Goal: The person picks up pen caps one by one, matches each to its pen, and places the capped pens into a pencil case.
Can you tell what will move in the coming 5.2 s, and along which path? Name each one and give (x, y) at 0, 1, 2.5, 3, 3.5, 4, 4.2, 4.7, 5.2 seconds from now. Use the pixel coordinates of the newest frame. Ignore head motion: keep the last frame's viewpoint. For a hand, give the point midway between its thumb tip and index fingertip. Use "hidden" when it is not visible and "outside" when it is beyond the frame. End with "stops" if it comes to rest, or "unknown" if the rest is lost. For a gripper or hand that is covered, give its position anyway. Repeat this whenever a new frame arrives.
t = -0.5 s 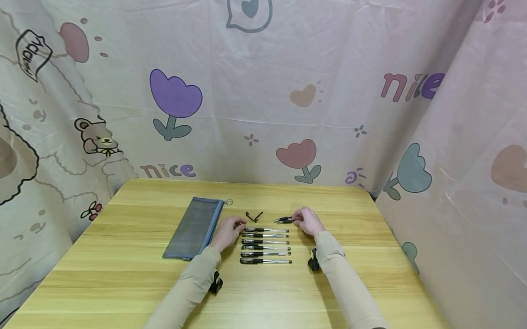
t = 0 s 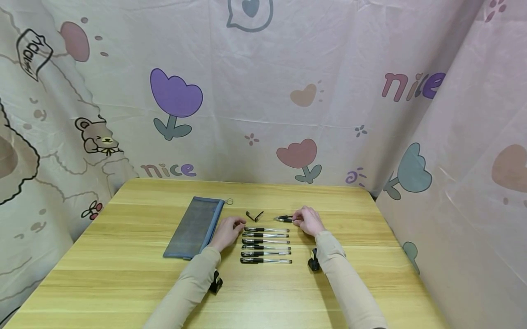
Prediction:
clear gel pen with black grip: (293, 218) (293, 219) (295, 216) (294, 217) (287, 219) (283, 220) (282, 220) stops
left hand: (239, 226) (243, 221) (253, 218) (249, 215) (244, 217) (246, 220) stops
right hand: (288, 224) (288, 222) (290, 219) (287, 219) (284, 222) (280, 224) (279, 223) stops

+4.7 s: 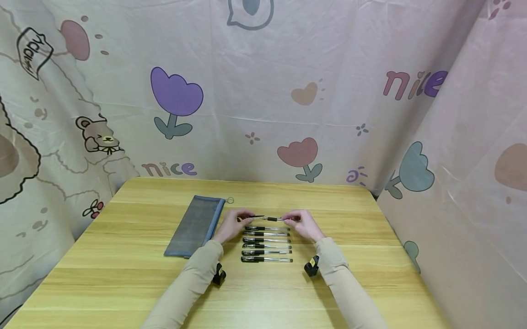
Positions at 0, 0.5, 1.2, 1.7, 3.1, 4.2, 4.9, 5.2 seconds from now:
clear gel pen with black grip: (282, 219) (279, 220) (278, 221) (277, 221) (274, 218) (271, 220) stops

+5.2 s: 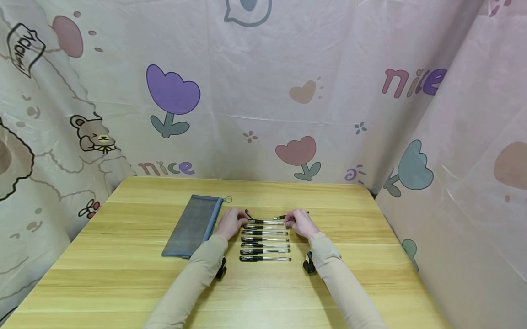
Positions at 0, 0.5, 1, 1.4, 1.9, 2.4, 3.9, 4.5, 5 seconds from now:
right hand: (281, 226) (280, 226) (283, 223) (289, 215) stops

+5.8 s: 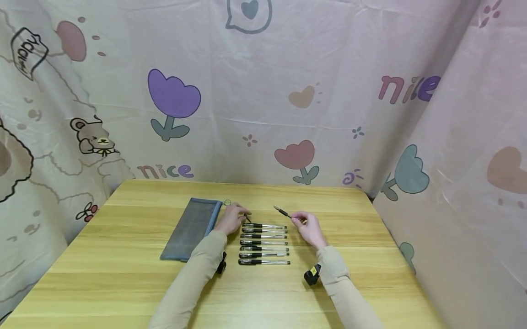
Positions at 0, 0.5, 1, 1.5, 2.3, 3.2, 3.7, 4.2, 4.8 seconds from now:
clear gel pen with black grip: (291, 218) (291, 218) (291, 218) (290, 217) (287, 217) (281, 217) stops
right hand: (287, 220) (286, 221) (286, 221) (286, 220) (283, 220) (276, 219) stops

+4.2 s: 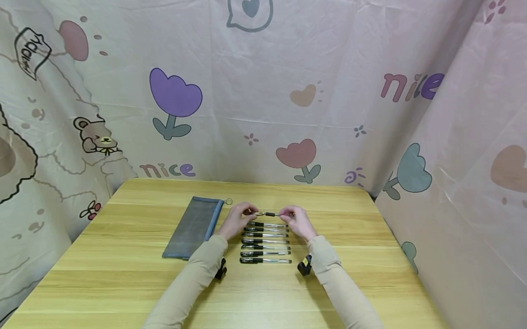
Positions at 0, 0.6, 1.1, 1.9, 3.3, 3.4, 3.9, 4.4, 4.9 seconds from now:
clear gel pen with black grip: (279, 215) (278, 215) (276, 215) (275, 216) (270, 214) (270, 214) stops

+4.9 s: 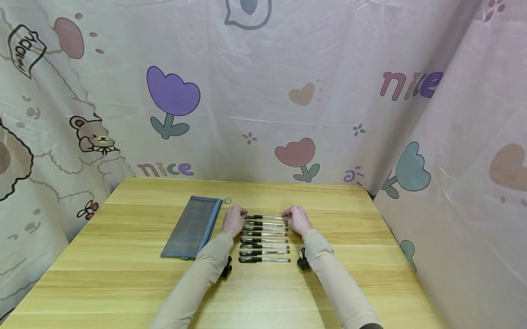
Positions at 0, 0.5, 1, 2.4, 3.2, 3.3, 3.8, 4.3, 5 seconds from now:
blue-gray mesh pencil case: (192, 227) (192, 227) (192, 227) (192, 227) (193, 228) (193, 227) (195, 229) (203, 232) (205, 234)
left hand: (241, 215) (235, 215) (233, 221) (202, 240) (196, 249) (196, 250) (198, 253) (203, 256) (205, 258)
right hand: (277, 219) (279, 218) (281, 220) (287, 231) (289, 236) (289, 237) (290, 239) (286, 253) (279, 264)

